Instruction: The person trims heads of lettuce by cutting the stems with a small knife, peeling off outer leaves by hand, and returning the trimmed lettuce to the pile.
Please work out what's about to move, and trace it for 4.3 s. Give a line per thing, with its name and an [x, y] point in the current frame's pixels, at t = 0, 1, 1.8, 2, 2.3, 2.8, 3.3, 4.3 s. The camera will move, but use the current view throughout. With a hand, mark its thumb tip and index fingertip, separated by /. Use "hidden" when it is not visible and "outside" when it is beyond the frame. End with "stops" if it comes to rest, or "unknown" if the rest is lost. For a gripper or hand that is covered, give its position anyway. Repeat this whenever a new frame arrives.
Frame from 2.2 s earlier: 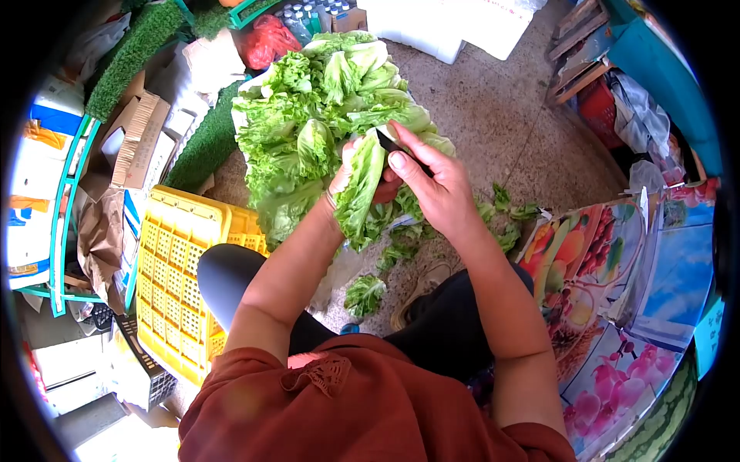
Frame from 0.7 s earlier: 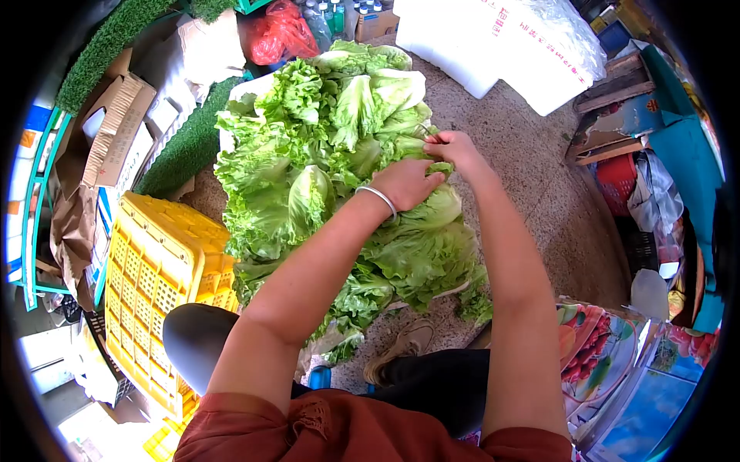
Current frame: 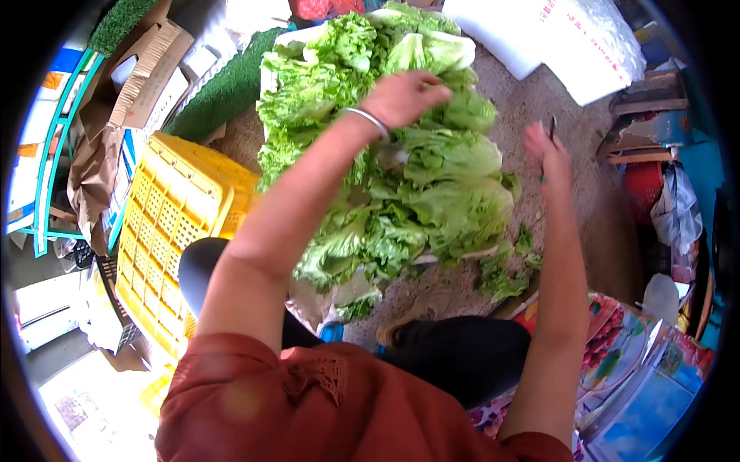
small green-handled knife: [550, 136] [408, 215] [415, 200] [425, 193] [527, 216] hidden hidden [583, 292]
small compact lettuce head: hidden [376, 191] [384, 190] [391, 191] [273, 104] [191, 107] [188, 109] [385, 122]
leafy green lettuce head: hidden hidden hidden hidden hidden [374, 99] [377, 101] [539, 252]
left hand: [449, 96]/[430, 84] [362, 218]/[389, 173] [369, 214]/[392, 177] [371, 215]/[391, 177] [280, 142]/[265, 98] [192, 126]/[182, 105] [189, 131]/[178, 107] [408, 143]/[388, 104]
right hand: [538, 129]/[534, 126] [400, 237]/[413, 186] [414, 220]/[420, 182] [422, 211]/[426, 178] [541, 175]/[512, 169] [357, 115]/[403, 115] [363, 113]/[401, 114] [548, 273]/[574, 262]

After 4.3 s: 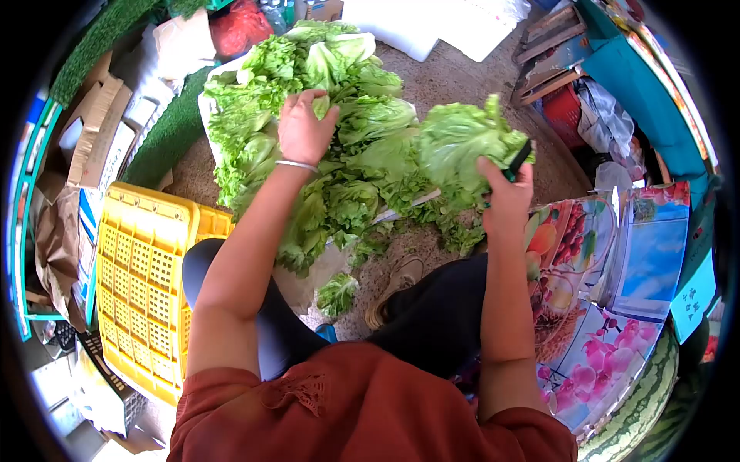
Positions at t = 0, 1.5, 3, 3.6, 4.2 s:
small green-handled knife: [517, 162] [457, 149] [469, 151] [515, 179] [519, 177]
leafy green lettuce head: [466, 148] [426, 119] [429, 131] [330, 57] [335, 66]
left hand: [339, 113]/[317, 89] [385, 143]/[397, 131] [397, 151]/[406, 135] [326, 73]/[312, 61] [338, 96]/[328, 81]
right hand: [480, 159]/[498, 146] [455, 158]/[460, 131] [475, 144]/[465, 134] [530, 166]/[516, 164] [532, 163]/[535, 151]

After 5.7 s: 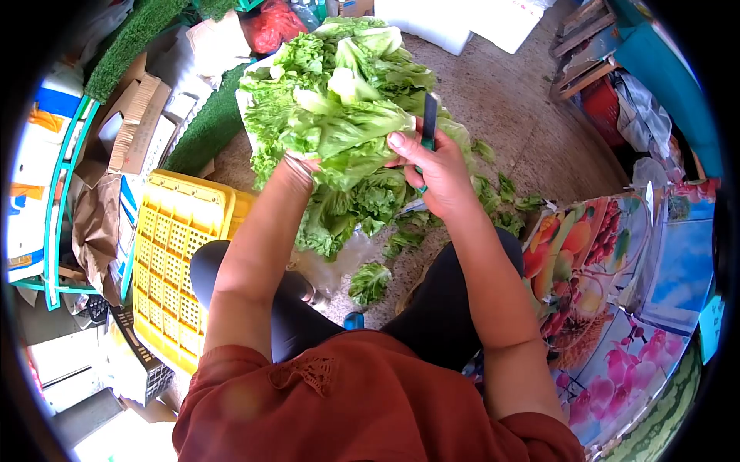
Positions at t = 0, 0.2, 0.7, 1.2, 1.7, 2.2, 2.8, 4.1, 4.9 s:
small green-handled knife: [428, 136] [450, 131] [467, 121] [456, 139] [459, 132] [502, 161] [530, 158] hidden hidden
pale ruffled lettuce head: [347, 133] [366, 132] [400, 129] [411, 133] [410, 134] [406, 130] [402, 123] [352, 130] [336, 135]
left hand: [326, 92]/[359, 90] [311, 103]/[348, 93] [392, 137]/[388, 102] [414, 144]/[401, 101] [412, 144]/[400, 103] [397, 134]/[397, 105] [399, 128]/[395, 101] [342, 161]/[343, 140] [317, 211]/[309, 168]
right hand: [397, 135]/[397, 122] [405, 135]/[411, 119] [454, 131]/[458, 113] [450, 144]/[464, 117] [454, 138]/[459, 115] [514, 131]/[502, 122] [507, 131]/[520, 124] [484, 173]/[494, 155] [423, 195]/[426, 178]

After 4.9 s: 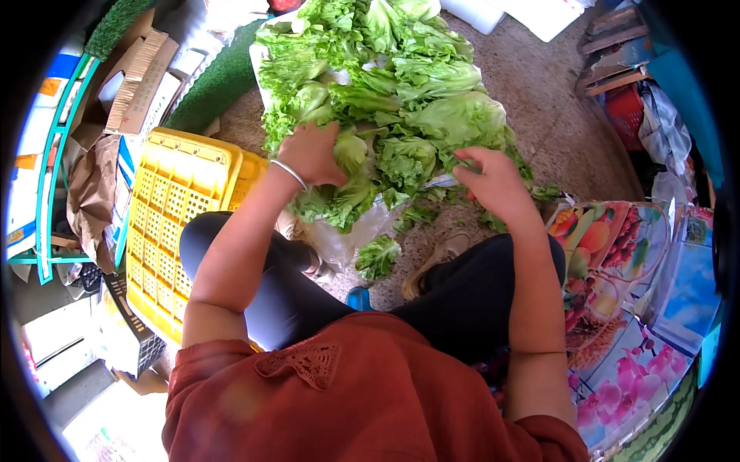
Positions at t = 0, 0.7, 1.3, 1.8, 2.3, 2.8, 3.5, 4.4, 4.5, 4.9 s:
small green-handled knife: hidden [452, 133] [480, 131] [511, 118] [506, 124] [548, 163] [574, 151] [544, 141] [542, 139] [537, 138]
large full lettuce head: [345, 167] [415, 105] [443, 109] [453, 113] [431, 146] [388, 108] [389, 90] [365, 114] stops
left hand: [336, 177]/[330, 129] [410, 131]/[425, 64] [432, 133]/[456, 70] [441, 136]/[460, 72] [397, 78]/[445, 87] [360, 68]/[408, 67] [390, 100]/[391, 61] [325, 127]/[307, 102] [333, 158]/[308, 112] [334, 164]/[303, 132]
right hand: [459, 171]/[461, 153] [443, 141]/[459, 96] [473, 139]/[482, 103] [510, 127]/[503, 105] [496, 122]/[480, 127] [555, 127]/[552, 130] [565, 130]/[560, 122] [531, 127]/[526, 119] [525, 126]/[520, 117] [518, 128]/[512, 118]

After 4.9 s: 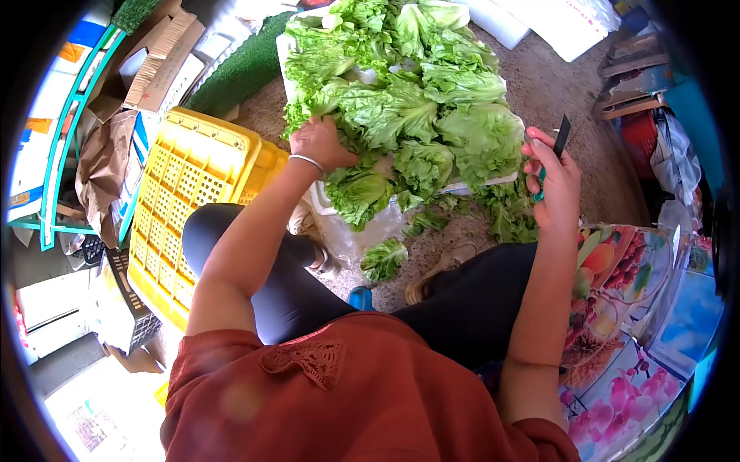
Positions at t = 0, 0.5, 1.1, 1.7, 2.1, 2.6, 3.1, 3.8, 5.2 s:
small green-handled knife: [554, 155] [530, 165] [501, 152] [462, 136] [465, 143] [479, 134] [562, 172] [514, 149] [535, 141]
loose-leaved lettuce head: [342, 148] [315, 153] [336, 139] [408, 127] [445, 125] [455, 131] [455, 130] [447, 119] [399, 118]
left hand: [353, 161]/[325, 126] [312, 157]/[300, 133] [348, 165]/[326, 129] [406, 148]/[401, 95] [434, 145]/[438, 95] [443, 149]/[449, 102] [424, 91]/[443, 87] [433, 79]/[449, 89] [407, 128]/[391, 87]
right hand: [537, 143]/[532, 133] [527, 141]/[516, 136] [487, 140]/[470, 136] [462, 149]/[466, 115] [460, 149]/[473, 113] [483, 143]/[481, 119] [582, 147]/[560, 139] [482, 129]/[500, 126] [506, 135]/[511, 124]

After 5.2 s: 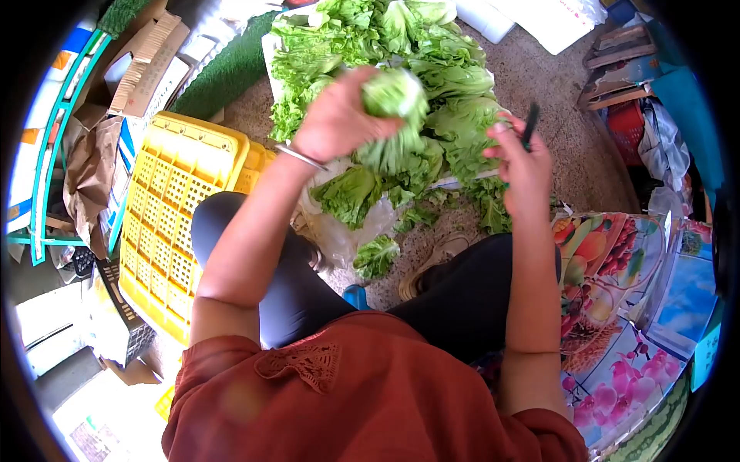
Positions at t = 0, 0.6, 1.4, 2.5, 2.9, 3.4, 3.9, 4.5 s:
small green-handled knife: [527, 133] hidden hidden [441, 133] [458, 137] [538, 179] [555, 182] [450, 142]
loose-leaved lettuce head: [391, 113] [388, 113] [394, 87] stops
dark curly lettuce head: [419, 164] [412, 145] [417, 120] hidden hidden [410, 116] [410, 116] hidden
small green lettuce head: [348, 194] [348, 194] [348, 194] [413, 137] [428, 144] [357, 184] [346, 189] [346, 189]
small green lettuce head: [314, 134] [314, 134] [314, 134] [314, 134] [314, 134] [314, 134] [319, 122] [411, 136]
left hand: [399, 123]/[382, 83] [380, 130]/[377, 96] [393, 91]/[402, 67] [406, 158]/[412, 117] [417, 166]/[428, 128] [355, 192]/[352, 159] [324, 140]/[304, 123] [403, 158]/[407, 119]
right hand: [498, 127]/[502, 117] [423, 149]/[451, 119] [425, 122]/[453, 117] [451, 146]/[439, 121] [463, 147]/[452, 130] [549, 151]/[548, 142] [567, 158]/[559, 163] [458, 154]/[454, 121]

